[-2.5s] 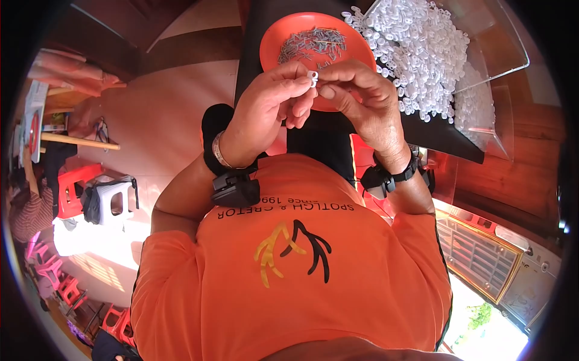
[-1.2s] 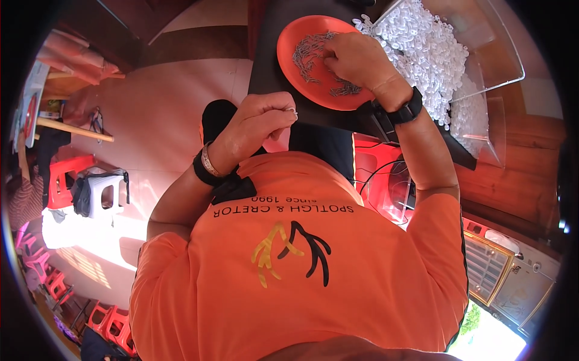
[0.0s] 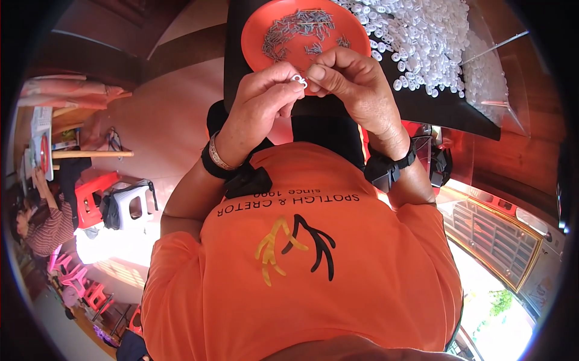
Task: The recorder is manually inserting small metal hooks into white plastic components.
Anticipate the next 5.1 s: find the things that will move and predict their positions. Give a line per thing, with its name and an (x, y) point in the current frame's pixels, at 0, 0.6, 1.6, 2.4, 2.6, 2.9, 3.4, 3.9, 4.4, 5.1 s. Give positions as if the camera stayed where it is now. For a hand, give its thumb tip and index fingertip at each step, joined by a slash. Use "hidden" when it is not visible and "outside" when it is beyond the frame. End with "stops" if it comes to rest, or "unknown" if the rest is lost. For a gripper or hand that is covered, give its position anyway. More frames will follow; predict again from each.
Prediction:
white plastic ring piece: (299, 80) (293, 81) (286, 80) (291, 80) (287, 76) (287, 81) (288, 84) (293, 88) (292, 87) (287, 97)
white oval plastic cap: hidden hidden (384, 71) (302, 78) (303, 71) (302, 71) (298, 74) (295, 79) (295, 79) (289, 92)
left hand: (298, 84)/(298, 98) (299, 85)/(293, 103) (284, 80)/(286, 96) (289, 84)/(297, 96) (282, 77)/(288, 92) (285, 83)/(286, 98) (287, 85)/(283, 103) (291, 87)/(287, 105) (282, 79)/(289, 98) (275, 85)/(280, 106)
right hand: (313, 69)/(310, 75) (301, 79)/(309, 82) (385, 71)/(388, 71) (314, 75)/(316, 70) (312, 72)/(310, 67) (314, 68)/(307, 63) (308, 75)/(306, 70) (305, 80)/(305, 76) (303, 85)/(302, 74) (280, 112)/(290, 90)

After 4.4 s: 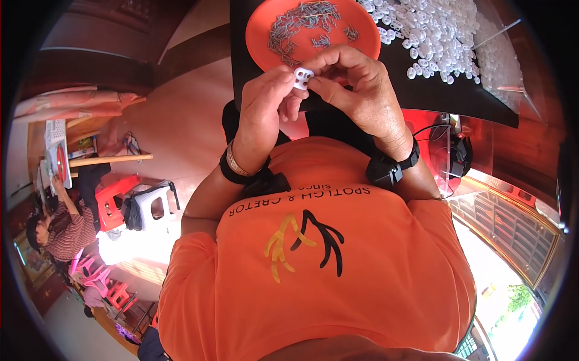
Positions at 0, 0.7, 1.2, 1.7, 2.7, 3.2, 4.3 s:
white plastic ring piece: (301, 83) (297, 94) (299, 95) hidden hidden hidden hidden
white oval plastic cap: (304, 74) (299, 88) (302, 93) hidden hidden hidden hidden
orange plate of metal pins: (313, 35) (313, 35) (313, 35) (313, 35) (303, 36) (290, 37) (265, 45)
left hand: (291, 75)/(299, 94) (284, 82)/(291, 102) (282, 89)/(291, 108) (275, 86)/(280, 109) (280, 79)/(284, 77) (266, 82)/(272, 80) (232, 88)/(241, 86)
right hand: (312, 80)/(311, 69) (291, 110)/(299, 87) (291, 112)/(299, 89) (404, 36)/(410, 26) outside outside (382, 20)/(355, 10)

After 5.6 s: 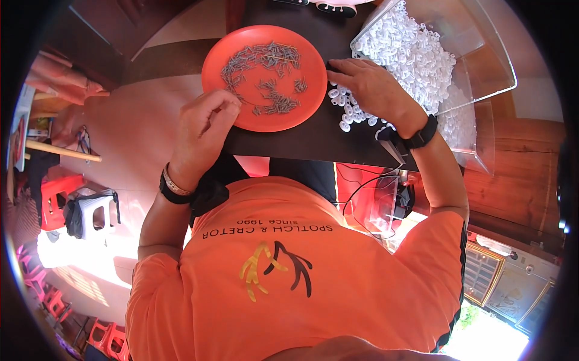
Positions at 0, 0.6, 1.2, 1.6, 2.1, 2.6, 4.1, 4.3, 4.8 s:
orange plate of metal pins: (264, 79) (283, 71) stops
left hand: (233, 106)/(235, 108) (261, 101)/(260, 102) (266, 110)/(267, 109) (246, 110)/(254, 107) (269, 135)/(276, 139) (270, 144)/(275, 148) (280, 147)/(277, 150) (267, 143)/(268, 149) (262, 135)/(258, 147)
right hand: (355, 83)/(329, 72) (380, 113)/(379, 109) (351, 96)/(353, 92) (351, 94)/(353, 90) (364, 84)/(365, 81) (351, 87)/(357, 83) (282, 140)/(281, 136) (279, 130)/(277, 127) (276, 68)/(278, 61)

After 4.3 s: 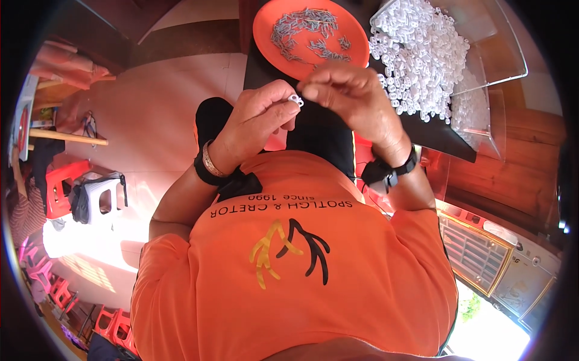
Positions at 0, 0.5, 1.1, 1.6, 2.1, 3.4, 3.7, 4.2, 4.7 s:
white plastic ring piece: (296, 100) (290, 98) (291, 91) (311, 92) (310, 98) (311, 99) (309, 100) (312, 104) (307, 104)
small metal pin: hidden hidden hidden (319, 87) (317, 96) hidden hidden (319, 101) (314, 101)
left hand: (295, 105)/(294, 113) (289, 97)/(284, 110) (290, 94)/(290, 105) (310, 97)/(308, 104) (309, 101)/(303, 110) (309, 103)/(302, 112) (307, 103)/(300, 114) (309, 106)/(302, 116) (304, 105)/(299, 115)
right hand: (308, 92)/(306, 90) (299, 38)/(300, 32) (310, 33)/(311, 24) (329, 80)/(321, 86) (323, 90)/(318, 96) (318, 93)/(317, 99) (325, 92)/(319, 99) (341, 94)/(339, 90) (382, 74)/(379, 67)

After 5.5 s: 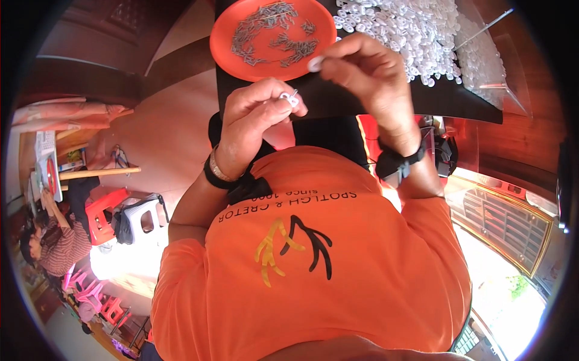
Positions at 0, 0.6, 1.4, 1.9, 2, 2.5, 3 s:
white plastic ring piece: (289, 99) (260, 91) (274, 94) stops
small metal pin: (295, 93) (263, 83) (277, 88) stops
white oval plastic cap: (316, 64) (281, 77) stops
left hand: (285, 101)/(294, 108) (255, 93)/(268, 101) (272, 96)/(271, 107) (270, 98)/(273, 108) stops
right hand: (326, 64)/(327, 58) (292, 79)/(286, 68) (291, 83)/(285, 72) stops

